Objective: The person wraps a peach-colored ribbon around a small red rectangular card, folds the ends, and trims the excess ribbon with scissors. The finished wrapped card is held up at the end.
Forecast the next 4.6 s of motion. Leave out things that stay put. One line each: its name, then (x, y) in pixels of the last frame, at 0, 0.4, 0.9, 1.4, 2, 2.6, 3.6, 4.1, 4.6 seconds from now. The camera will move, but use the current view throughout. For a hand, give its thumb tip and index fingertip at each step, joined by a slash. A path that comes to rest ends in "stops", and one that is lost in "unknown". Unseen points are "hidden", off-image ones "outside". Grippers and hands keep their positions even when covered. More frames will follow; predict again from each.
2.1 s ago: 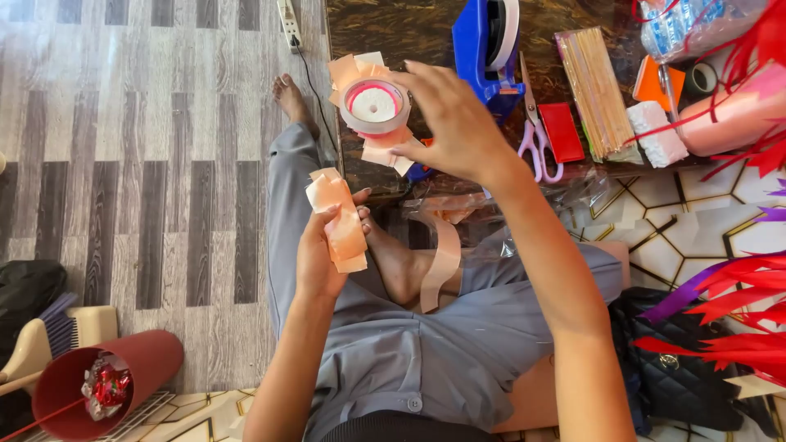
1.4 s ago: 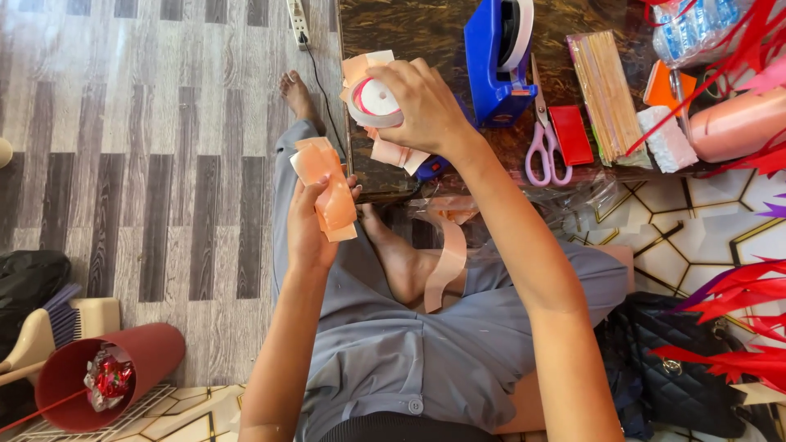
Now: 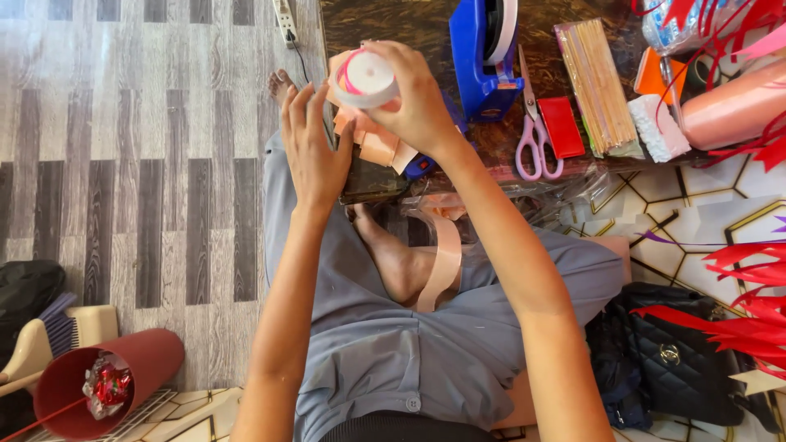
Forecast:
small red rectangular card: (561, 126) (561, 126) (561, 126) (561, 126) (561, 126) (609, 163) (462, 295) (469, 307) (557, 294)
long peach ribbon: (446, 258) (446, 258) (446, 258) (446, 258) (444, 265) (419, 244) (491, 270) (492, 273) (443, 250)
left hand: (348, 118)/(327, 86) (345, 127)/(330, 85) (393, 176)/(388, 148) (423, 268)/(419, 249) (451, 306)/(445, 306) (396, 271)/(392, 270) (458, 320)/(474, 311) (454, 306)/(475, 292) (460, 244)/(451, 237)
right hand: (357, 103)/(363, 45) (366, 111)/(364, 49) (538, 176)/(543, 160) (540, 209)/(540, 216) (545, 205)/(542, 184) (623, 182)/(627, 171) (479, 307)/(456, 269) (463, 297)/(449, 285) (609, 316)/(515, 253)

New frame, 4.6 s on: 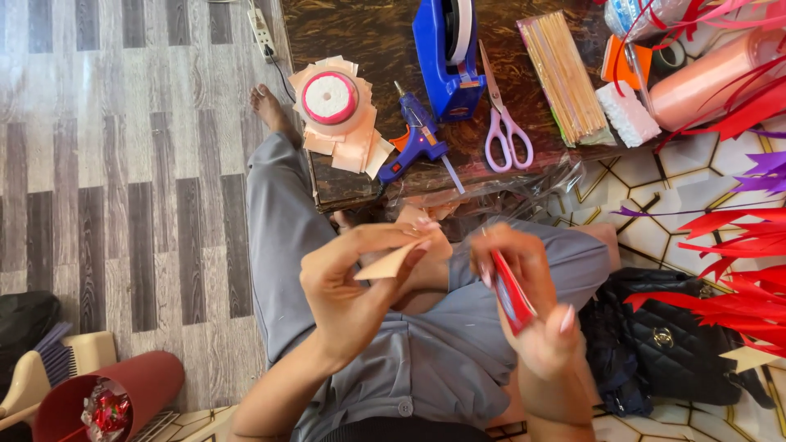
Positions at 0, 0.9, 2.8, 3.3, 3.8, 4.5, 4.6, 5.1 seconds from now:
small red rectangular card: (512, 291) (425, 243) (629, 121) hidden hidden (459, 162) (454, 170) (454, 185)
long peach ribbon: (399, 255) (422, 199) (613, 140) hidden hidden (448, 188) stops
left hand: (421, 248)/(413, 242) (410, 249)/(420, 224) (493, 143)/(494, 140) (586, 286)/(599, 229) (513, 177)/(517, 105) (435, 210)/(450, 207) (424, 221)/(442, 207) (422, 251)/(426, 254)
right hand: (565, 309)/(479, 253) (431, 234)/(430, 189) (683, 248)/(655, 226) unknown

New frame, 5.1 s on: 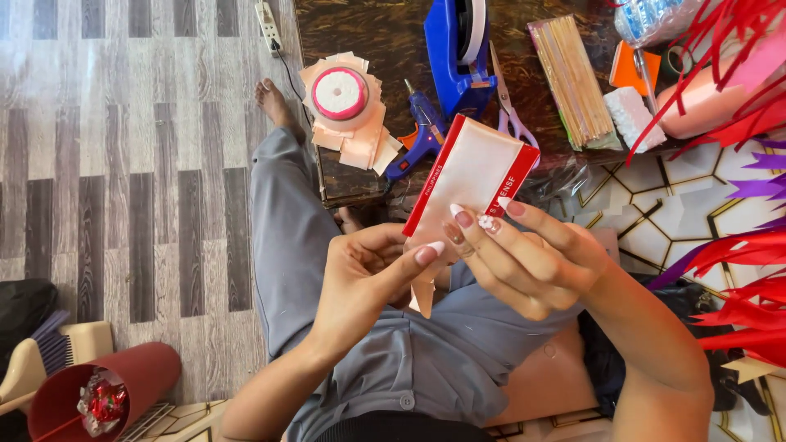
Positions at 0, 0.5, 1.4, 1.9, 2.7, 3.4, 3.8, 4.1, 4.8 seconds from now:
small red rectangular card: (470, 184) (446, 176) (441, 184) (451, 197) (432, 216) (415, 246) (431, 221) (436, 211) (428, 261)
long peach ribbon: (464, 190) (441, 192) (437, 199) (443, 209) (433, 225) (411, 248) (432, 226) (436, 218) (423, 262)
left hand: (433, 249)/(437, 252) (418, 225)/(423, 218) (423, 218)/(423, 211) (425, 224)/(424, 213) (408, 229)/(407, 216) (408, 212)/(415, 213) (427, 223)/(429, 197) (427, 227)/(430, 216) (423, 229)/(430, 222)
right hand: (467, 247)/(457, 231) (509, 194)/(540, 121) (478, 149)/(472, 149) (463, 181)/(458, 172) (423, 220)/(416, 209) (438, 232)/(420, 223) (433, 222)/(425, 212) (424, 211)/(434, 213) (435, 245)/(426, 238)

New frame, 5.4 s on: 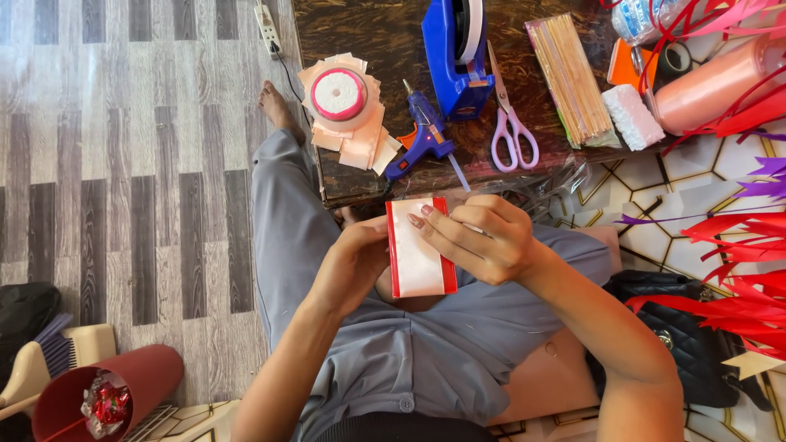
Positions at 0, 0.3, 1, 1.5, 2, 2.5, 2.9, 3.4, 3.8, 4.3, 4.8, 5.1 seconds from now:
small red rectangular card: (420, 247) (410, 243) (450, 197) (457, 181) (460, 170) (412, 181) (399, 178) (402, 179) (399, 192) (398, 213) (404, 216) (406, 206)
long peach ribbon: (416, 249) (409, 248) (445, 207) (455, 187) (456, 178) (408, 194) (393, 202) (395, 202) (392, 223) (394, 225) (401, 223) (405, 212)
left hand: (390, 225)/(420, 219) (402, 214)/(421, 221) (442, 199)/(463, 179) (445, 217)/(444, 193) (439, 207)/(448, 208) (402, 216)/(414, 228) (388, 228)/(405, 234) (391, 232)/(403, 233) (390, 231)/(405, 230) (389, 248)/(405, 244) (399, 262)/(410, 259) (398, 244)/(411, 246)
right hand: (434, 230)/(422, 225) (427, 225)/(413, 226) (438, 217)/(441, 159) (445, 188)/(448, 170) (452, 174)/(452, 154) (402, 181)/(403, 163) (391, 177)/(391, 161) (393, 178)/(391, 160) (388, 195)/(384, 188) (407, 218)/(392, 212) (410, 230)/(392, 218) (424, 193)/(415, 198)

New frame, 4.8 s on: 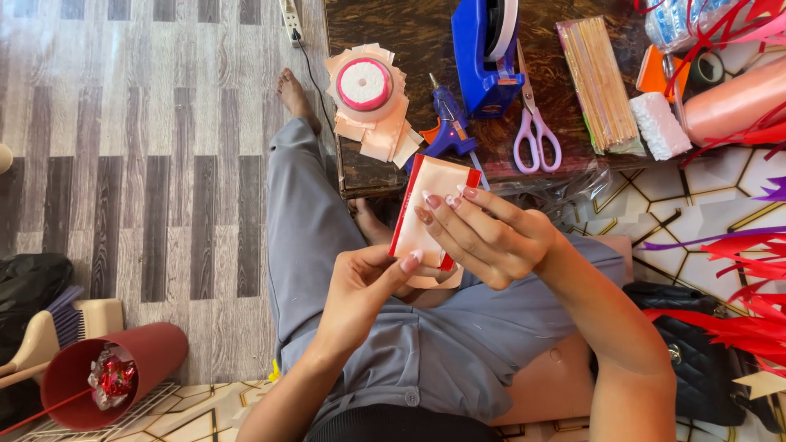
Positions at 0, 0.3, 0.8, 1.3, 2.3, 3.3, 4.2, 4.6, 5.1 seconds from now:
small red rectangular card: (434, 212) (434, 202) (446, 201) (444, 210) (439, 195) (439, 202) (435, 195) (440, 197) (453, 180)
long peach ribbon: (430, 219) (432, 208) (441, 208) (441, 221) (435, 207) (437, 207) (431, 200) (435, 202) (453, 181)
left hand: (424, 258)/(435, 256) (424, 239)/(436, 242) (432, 232)/(438, 231) (424, 240)/(434, 238) (425, 234)/(429, 230) (429, 240)/(437, 223) (430, 243)/(436, 221) (432, 239)/(435, 224) (433, 217)/(432, 199)
right hand: (441, 227)/(421, 213) (454, 190)/(445, 194) (453, 208)/(454, 193) (471, 218)/(452, 211) (488, 195)/(491, 172) (468, 224)/(443, 204) (455, 212)/(433, 201) (456, 211)/(438, 207) (453, 209)/(446, 158)

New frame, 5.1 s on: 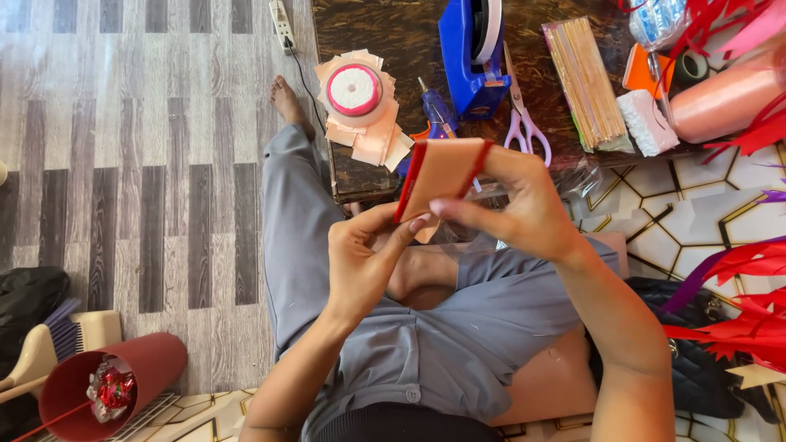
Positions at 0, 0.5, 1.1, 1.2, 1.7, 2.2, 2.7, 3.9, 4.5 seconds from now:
small red rectangular card: (441, 180) (456, 233) (450, 208) (445, 205) (439, 190) (441, 200) (434, 194) (434, 248) (445, 199)
long peach ribbon: (441, 182) (456, 236) (450, 209) (442, 206) (435, 193) (437, 203) (431, 198) (432, 249) (440, 205)
left hand: (423, 218)/(422, 200) (398, 205)/(416, 194) (411, 221)/(402, 238) (405, 226)/(434, 214) (429, 225)/(436, 228) (433, 241)/(441, 250) (424, 227)/(430, 245) (412, 228)/(416, 212) (408, 266)/(425, 249)
right hand: (441, 209)/(433, 159) (471, 238)/(445, 212) (462, 188)/(443, 183) (460, 192)/(440, 181) (458, 180)/(448, 180) (457, 195)/(444, 190) (452, 183)/(449, 171) (463, 260)/(446, 252) (444, 202)/(449, 211)

